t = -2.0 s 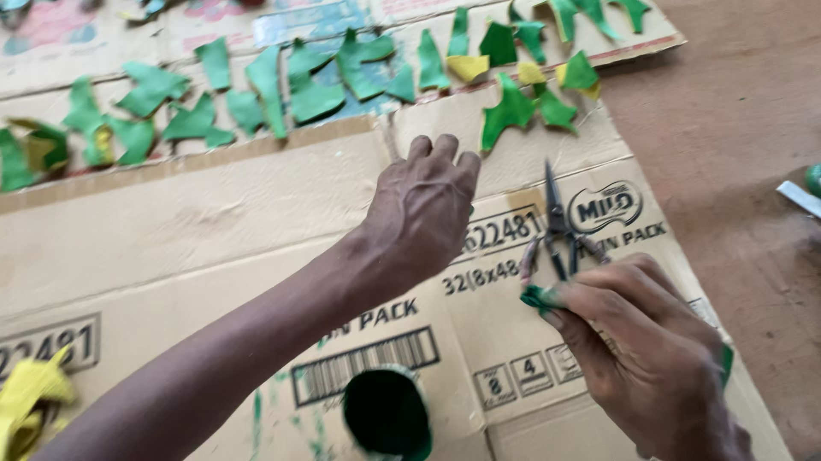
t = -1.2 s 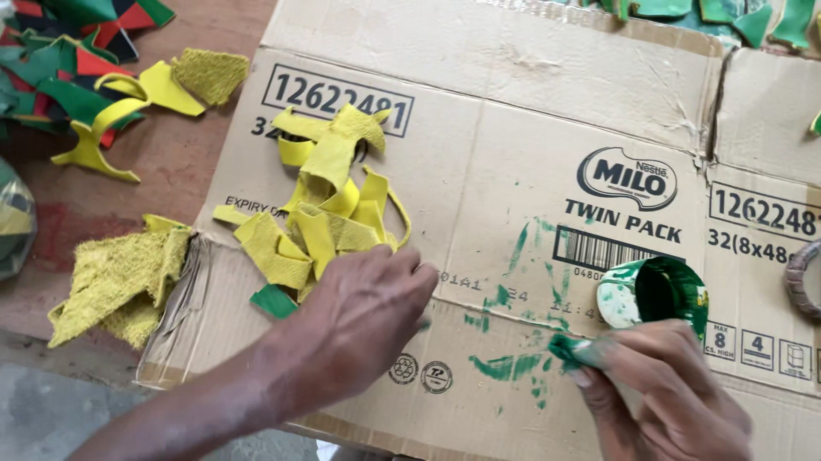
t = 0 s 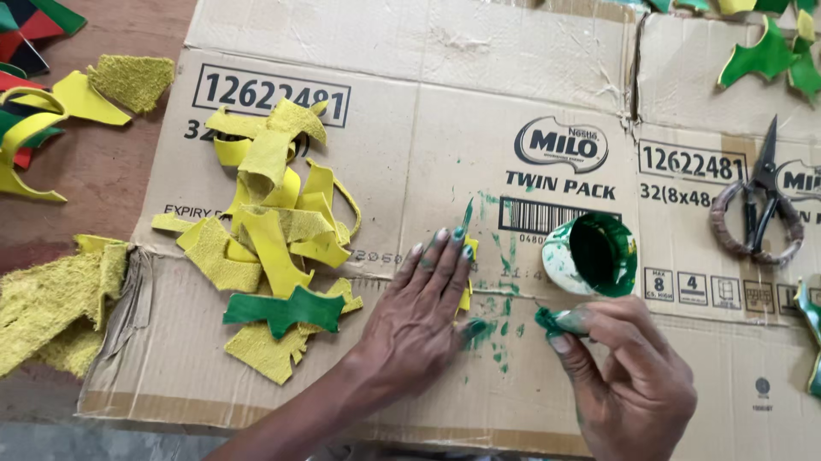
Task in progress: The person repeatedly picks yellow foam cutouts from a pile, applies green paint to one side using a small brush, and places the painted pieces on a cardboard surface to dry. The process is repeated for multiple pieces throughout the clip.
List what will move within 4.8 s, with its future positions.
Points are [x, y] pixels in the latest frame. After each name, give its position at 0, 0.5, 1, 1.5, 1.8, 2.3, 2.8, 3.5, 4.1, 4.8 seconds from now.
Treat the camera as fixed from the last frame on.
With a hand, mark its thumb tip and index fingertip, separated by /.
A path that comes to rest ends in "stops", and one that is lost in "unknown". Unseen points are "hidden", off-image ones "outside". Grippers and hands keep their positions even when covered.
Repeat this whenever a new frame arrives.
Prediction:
green paint-soaked sponge dauber: [550, 320] [535, 323] [549, 330] [531, 332] [532, 326] [536, 320] [540, 295] [605, 306] [626, 270] [602, 251]
small jagged leaf-shaped foam cutout: [467, 273] [449, 309] [452, 299] [452, 290] [450, 292] [443, 298] [452, 295] [521, 315] [474, 334] [457, 342]
left hand: [475, 317]/[463, 249] [523, 204]/[490, 141] [457, 263]/[465, 245] [449, 303]/[458, 257] [439, 288]/[458, 242] [450, 286]/[455, 250] [454, 343]/[447, 271] [485, 353]/[524, 303] [491, 344]/[478, 265] [466, 313]/[475, 245]
right hand: [553, 330]/[569, 313] [538, 336]/[557, 318] [556, 343]/[573, 326] [536, 338]/[554, 323] [535, 333]/[554, 314] [545, 322]/[560, 306] [545, 307]/[554, 287] [609, 319]/[628, 304] [644, 279]/[648, 263] [613, 263]/[605, 252]

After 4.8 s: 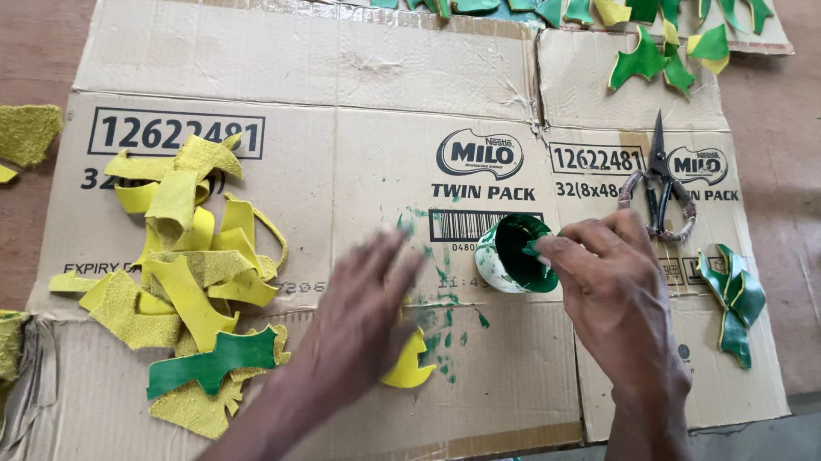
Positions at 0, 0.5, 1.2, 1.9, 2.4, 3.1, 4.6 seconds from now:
green paint-soaked sponge dauber: [534, 248] [527, 283] [390, 315] [387, 280] [376, 301] [392, 335] [427, 336]
small jagged leaf-shaped foam cutout: [409, 357] [392, 320] [377, 316] [374, 320] [371, 316] [377, 326] [402, 316]
left hand: [417, 322]/[418, 255] [359, 324]/[354, 294] [357, 345]/[351, 333] [357, 346]/[349, 340] [356, 346]/[349, 337] [356, 357]/[352, 339] [386, 349]/[376, 323]
right hand: [544, 258]/[536, 248] [531, 289]/[542, 280] [399, 319]/[397, 305] [392, 290]/[394, 277] [389, 310]/[379, 299] [407, 337]/[394, 323] [438, 340]/[429, 329]

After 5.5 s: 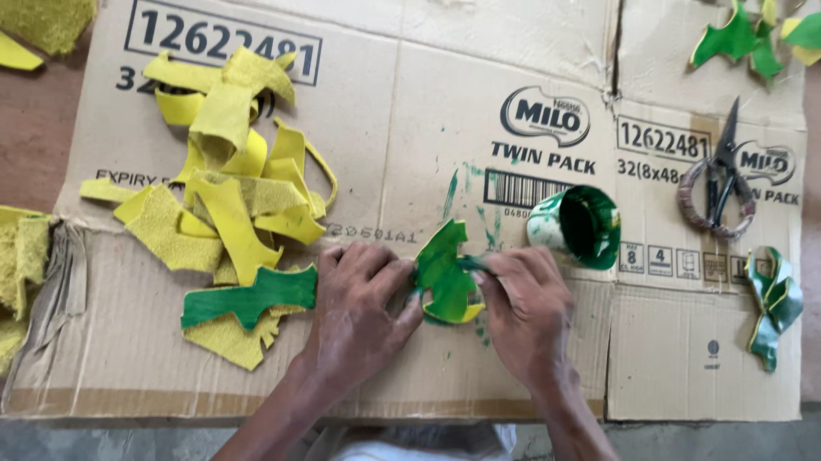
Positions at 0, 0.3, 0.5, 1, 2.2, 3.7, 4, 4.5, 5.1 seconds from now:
green paint-soaked sponge dauber: [470, 264] [471, 316] [461, 322] [456, 214] [452, 248] [463, 384] [427, 259] [475, 413] [630, 330]
small jagged leaf-shaped foam cutout: [445, 271] [444, 272] [445, 273] [444, 272] [441, 278] [447, 278] [439, 278] [444, 273] [515, 167]
left hand: [418, 297]/[412, 267] [419, 297]/[412, 269] [422, 298]/[413, 271] [419, 297]/[411, 274] [412, 303]/[406, 275] [405, 295]/[404, 275] [402, 291]/[401, 271] [404, 295]/[405, 273] [456, 185]/[462, 160]
right hand: [478, 269]/[483, 256] [480, 315]/[471, 308] [478, 325]/[469, 317] [470, 223]/[475, 212] [457, 256]/[453, 246] [475, 376]/[465, 362] [441, 264]/[436, 247] [483, 417]/[481, 400] [623, 336]/[656, 323]

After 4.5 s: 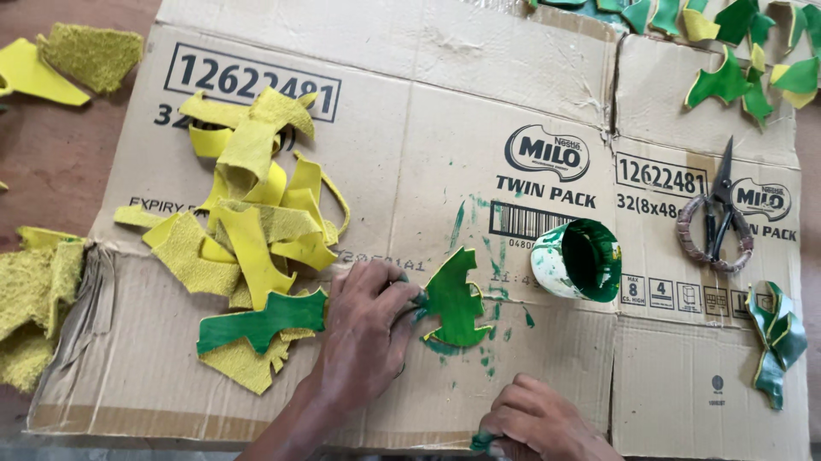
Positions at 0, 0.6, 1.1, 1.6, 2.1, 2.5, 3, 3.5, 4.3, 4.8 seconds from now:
green paint-soaked sponge dauber: [482, 442] [632, 360] [705, 210] [688, 154] [708, 223] [599, 291] [446, 304] [485, 312] [594, 333] [546, 319]
small jagged leaf-shaped foam cutout: [454, 300] [517, 204] [641, 94] [650, 72] [673, 64] stops
forked Y-shaped yellow foam cutout: [246, 154] [246, 154] [246, 154] [246, 154] [246, 154] [246, 154] [246, 154] [319, 155] [434, 266] [424, 243]
left hand: [415, 319]/[417, 298] [465, 218]/[471, 196] [617, 80]/[629, 74] [629, 58]/[634, 49] [641, 66]/[687, 36] [510, 225]/[547, 186] [325, 249]/[318, 189] [299, 159]/[285, 126] [420, 266]/[437, 263] [398, 269]/[419, 216]
right hand: [490, 447]/[488, 429] [626, 367]/[656, 353] [705, 219]/[732, 208] [688, 167]/[708, 152] [718, 236]/[742, 226] [611, 305]/[630, 288] [457, 317]/[464, 298] [492, 326]/[504, 305] [602, 343]/[617, 327] [549, 332]/[561, 307]

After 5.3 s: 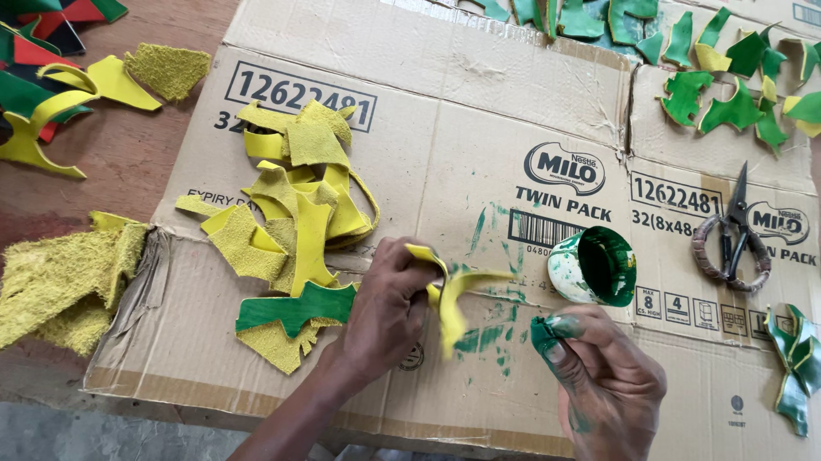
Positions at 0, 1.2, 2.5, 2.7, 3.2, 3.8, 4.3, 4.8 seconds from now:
green paint-soaked sponge dauber: [544, 336] [562, 326] [585, 320] [576, 314] [514, 318] stops
forked Y-shaped yellow foam cutout: [448, 289] [459, 268] [456, 258] [458, 258] [468, 244] [469, 269] stops
left hand: [429, 290]/[448, 283] [457, 302]/[456, 281] [456, 334]/[479, 278] [476, 350]/[495, 294] [498, 306]/[498, 242] [516, 158]/[526, 98] [523, 204]/[530, 155] [438, 207]/[467, 172]
right hand: [548, 346]/[557, 321] [575, 334]/[576, 316] [596, 338]/[598, 319] [587, 328]/[587, 315] [527, 328]/[527, 311] stops

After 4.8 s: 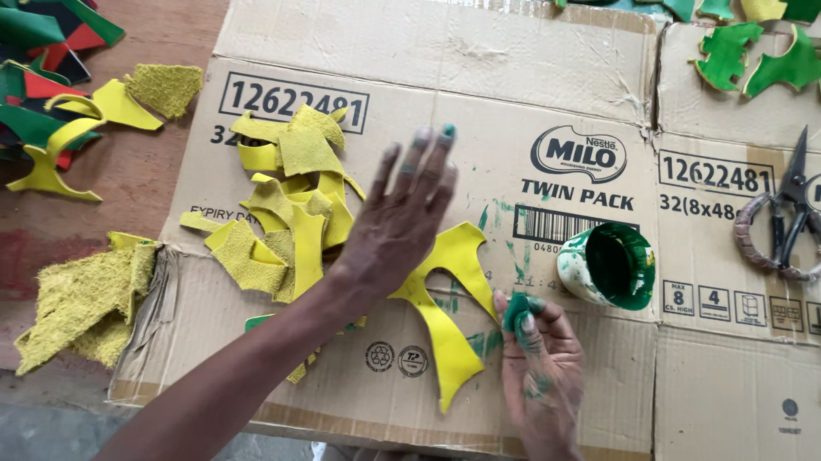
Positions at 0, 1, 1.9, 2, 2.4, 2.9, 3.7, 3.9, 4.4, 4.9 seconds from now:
green paint-soaked sponge dauber: [516, 312] [520, 303] [525, 295] [522, 293] [526, 296] [553, 337] [650, 277] [623, 252] [623, 253] [483, 310]
forked Y-shaped yellow foam cutout: [436, 262] [436, 262] [436, 262] [436, 262] [436, 262] [457, 275] [453, 275] [462, 273] [470, 274] [463, 262]
left hand: [423, 200]/[450, 160] [466, 305]/[439, 228] [475, 445]/[494, 395] [464, 397]/[466, 334] [482, 415]/[489, 345] [467, 332]/[454, 257] [465, 355]/[452, 280] [468, 349]/[461, 271] [433, 279]/[455, 245] [442, 275]/[440, 248]
right hand: [528, 322]/[529, 305] [531, 310]/[533, 293] [542, 302]/[534, 286] [539, 302]/[536, 287] [541, 305]/[539, 290] [573, 353]/[561, 327] [670, 300]/[685, 277] [636, 260]/[633, 248] [648, 258]/[641, 247] [490, 324]/[493, 306]

